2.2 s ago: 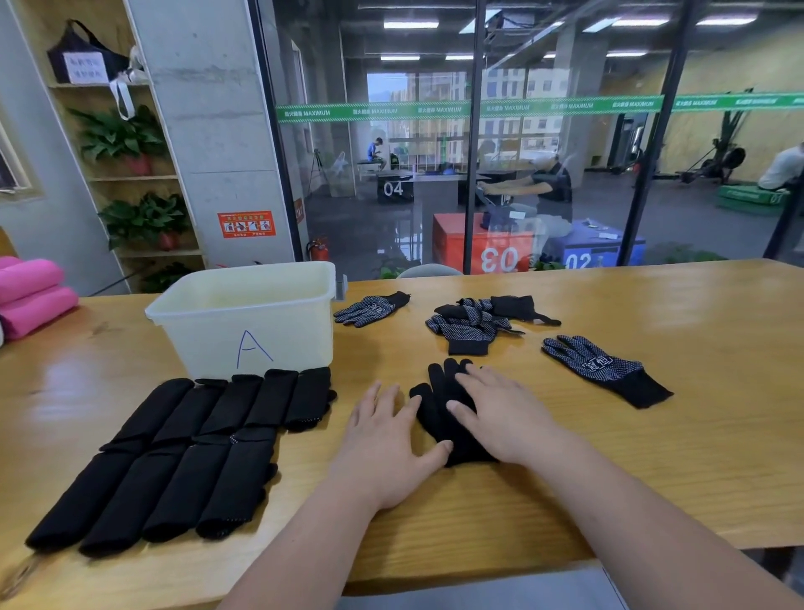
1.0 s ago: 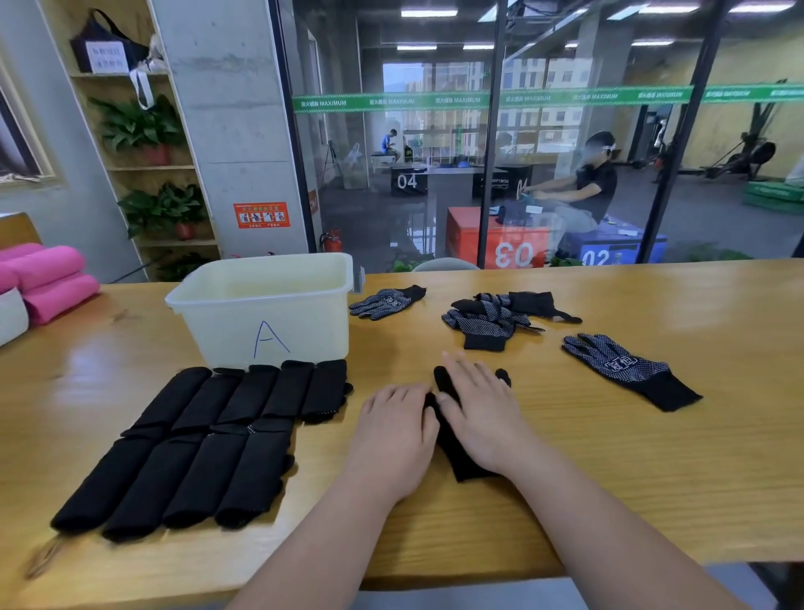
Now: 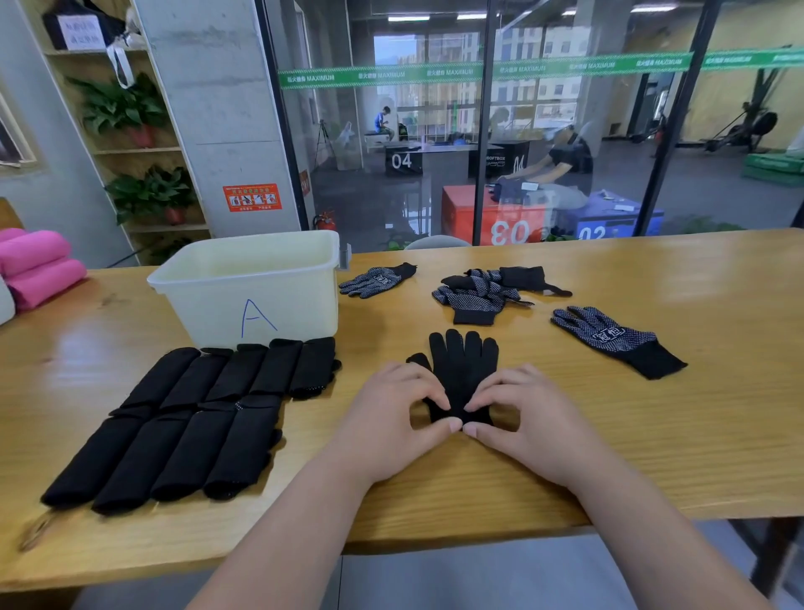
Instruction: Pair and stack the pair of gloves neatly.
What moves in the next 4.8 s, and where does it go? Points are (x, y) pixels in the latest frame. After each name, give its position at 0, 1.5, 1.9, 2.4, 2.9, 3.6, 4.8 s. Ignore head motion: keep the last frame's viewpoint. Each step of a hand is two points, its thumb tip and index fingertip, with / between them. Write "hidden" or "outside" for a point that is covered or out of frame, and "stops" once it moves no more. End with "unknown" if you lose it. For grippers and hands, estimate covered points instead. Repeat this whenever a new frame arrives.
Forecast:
left hand: (458, 420)/(448, 407) (442, 401)/(432, 390) (450, 400)/(447, 394) (442, 392)/(443, 380) (438, 387)/(441, 367) (450, 406)/(444, 379) (442, 391)/(448, 378)
right hand: (466, 427)/(467, 411) (477, 404)/(482, 381) (482, 398)/(483, 398) (486, 399)/(478, 384) (487, 388)/(483, 368) (484, 410)/(477, 390) (499, 380)/(491, 376)

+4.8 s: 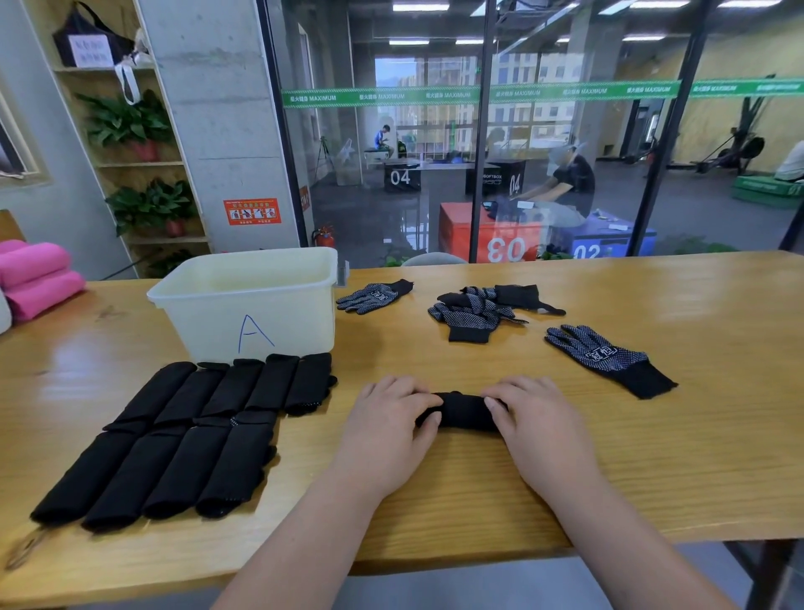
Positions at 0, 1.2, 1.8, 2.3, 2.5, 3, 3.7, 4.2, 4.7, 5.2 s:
stacked pair of black gloves: (462, 411) (447, 425) (439, 428) (357, 453) (329, 459) (287, 461) stops
black glove with dotted palm: (609, 360) (609, 360) (609, 360) (609, 360) (609, 360) (609, 360) (609, 360) (609, 360) (609, 360) (579, 357)
left hand: (437, 409)/(442, 396) (433, 409)/(431, 373) (413, 433)/(406, 394) (328, 453)/(330, 416) (300, 457)/(302, 420) (261, 443)/(260, 405) (269, 449)/(264, 404) (411, 421)/(397, 380) (497, 405)/(478, 372) (482, 387)/(469, 366)
right hand: (493, 399)/(485, 395) (452, 429)/(438, 388) (450, 438)/(438, 394) (363, 460)/(359, 407) (333, 468)/(331, 415) (279, 467)/(288, 407) (293, 447)/(304, 394) (429, 430)/(436, 381) (523, 406)/(531, 369) (527, 376)/(543, 372)

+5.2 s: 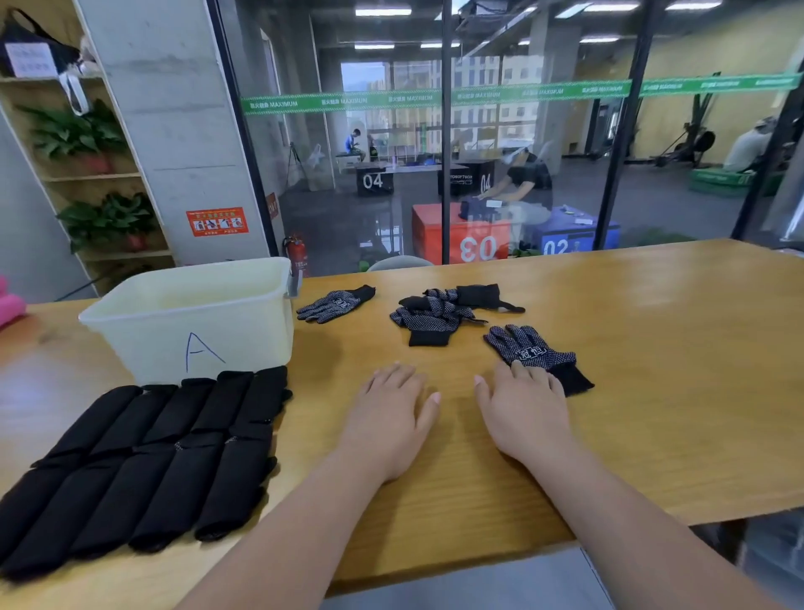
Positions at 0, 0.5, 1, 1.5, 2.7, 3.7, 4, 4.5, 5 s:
black glove with dotted palm: (534, 355) (478, 365) (428, 384) (423, 392) (397, 397) (387, 366) stops
black glove with dotted palm: (479, 297) (479, 297) (479, 297) (479, 297) (479, 297) (479, 297) (479, 297) (474, 300) (463, 350)
left hand: (435, 392)/(425, 371) (426, 393)/(426, 371) (427, 401)/(428, 394) (433, 411)/(425, 380) (421, 397)/(406, 392) (427, 393)/(401, 358) (429, 391)/(403, 357) (429, 393)/(403, 356) (423, 385)/(406, 360)
right hand: (481, 377)/(500, 371) (470, 390)/(468, 384) (457, 404)/(437, 396) (447, 406)/(449, 395) (473, 372)/(461, 375) (453, 350)/(459, 325) (463, 319)/(477, 310) (474, 314)/(484, 324) (482, 337)/(473, 341)

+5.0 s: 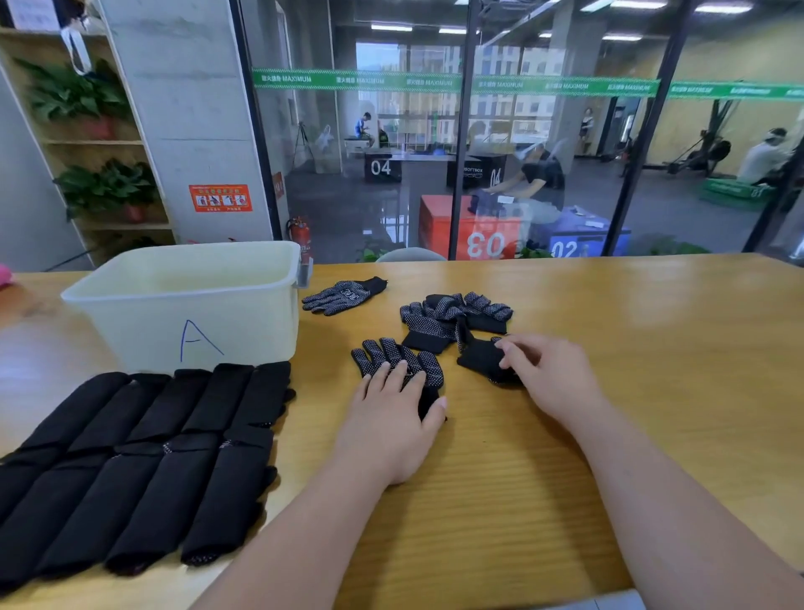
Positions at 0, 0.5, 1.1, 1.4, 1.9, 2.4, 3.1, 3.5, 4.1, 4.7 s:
black glove with dotted palm: (402, 370) (402, 370) (402, 370) (402, 370) (402, 370) (406, 447) (378, 493) (378, 493) (378, 493) (351, 483)
black glove with dotted palm: (487, 358) (498, 403) (517, 346) (528, 344) (567, 512) (564, 530) outside stops
left hand: (443, 395)/(423, 364) (427, 390)/(428, 371) (431, 385)/(426, 378) (430, 388)/(424, 374) (436, 395)/(418, 358) (431, 440)/(419, 395) (436, 407)/(406, 367) (427, 429)/(399, 385) (404, 450)/(407, 415) (384, 450)/(377, 440)
right hand: (509, 345)/(498, 348) (483, 371)/(486, 361) (504, 310)/(506, 299) (518, 276)/(523, 269) (502, 454)/(520, 450) (485, 439)/(482, 400) (457, 403)/(472, 366) (460, 435)/(470, 389) (475, 454)/(459, 441) (477, 461)/(463, 447)

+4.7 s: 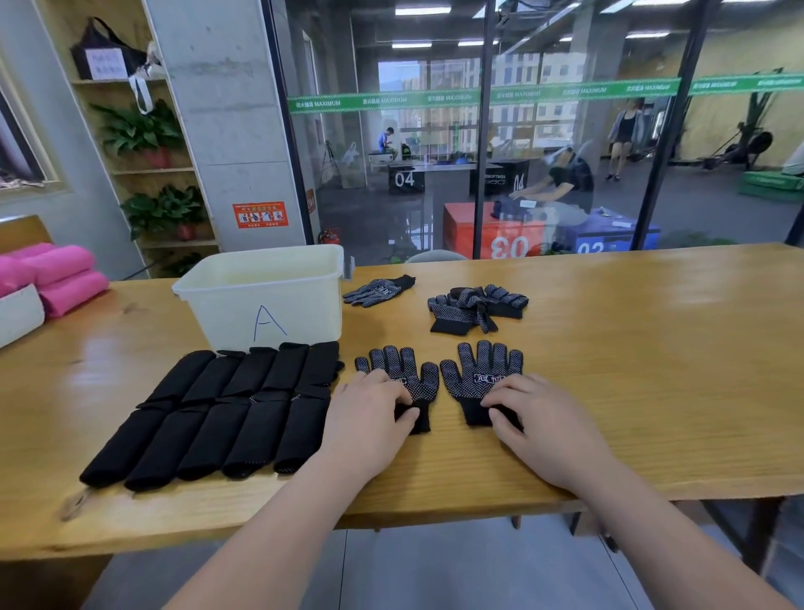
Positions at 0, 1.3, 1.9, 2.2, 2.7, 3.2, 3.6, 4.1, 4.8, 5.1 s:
black glove with dotted palm: (400, 381) (467, 389) (474, 341) (484, 352) (457, 359) (457, 353) (462, 369) stops
left hand: (417, 400)/(411, 395) (438, 379)/(437, 366) (450, 398)/(441, 364) (455, 400)/(438, 368) (454, 403)/(433, 370) (456, 409)/(431, 359) (459, 411)/(433, 357) (463, 418)/(433, 354) (462, 418)/(435, 369) (467, 426)/(437, 368)
right hand: (492, 407)/(481, 400) (486, 393)/(490, 391) (504, 292)/(492, 276) (498, 295)/(488, 285) (474, 397)/(457, 386) (477, 377)/(467, 366) (482, 407)/(473, 397) (481, 415)/(471, 407) (481, 416)/(474, 414) (479, 417)/(475, 419)

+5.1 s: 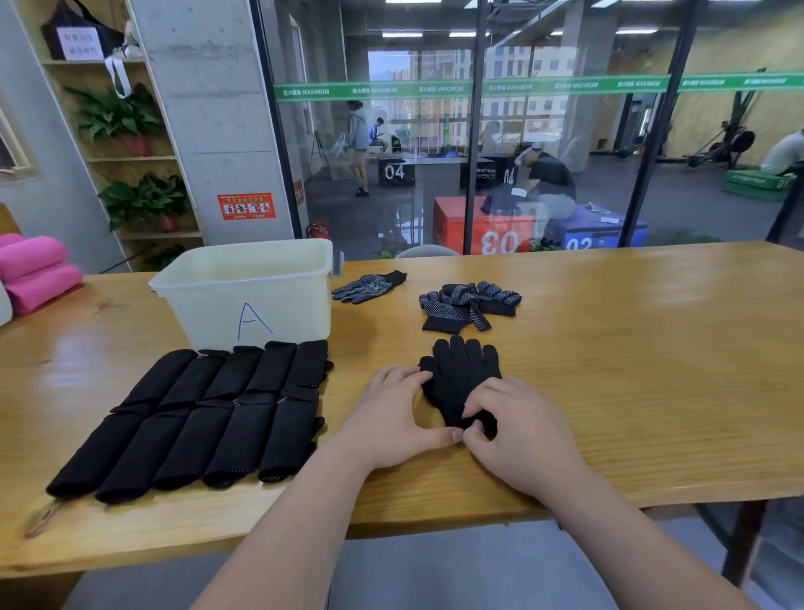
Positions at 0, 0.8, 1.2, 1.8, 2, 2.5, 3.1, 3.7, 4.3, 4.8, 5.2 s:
black glove with dotted palm: (460, 380) (453, 390) (456, 394) (461, 412) (453, 406) (455, 393) (454, 382) (451, 374) (453, 383) (450, 384) (452, 377)
left hand: (462, 430)/(430, 368) (461, 414)/(422, 362) (437, 391)/(410, 349) (423, 386)/(423, 370) (436, 394)/(419, 360) (448, 405)/(432, 372) (446, 411)/(441, 408) (448, 418)/(439, 393) (433, 397)/(430, 384) (433, 399)/(436, 393) (433, 396)/(438, 386)
right hand: (474, 420)/(469, 422) (452, 368)/(458, 338) (416, 370)/(426, 343) (421, 381)/(431, 347) (447, 382)/(451, 350) (459, 404)/(458, 373) (461, 423)/(469, 422) (472, 405)/(465, 398) (471, 401)/(476, 393) (473, 402)/(475, 402) (472, 406)/(467, 387)

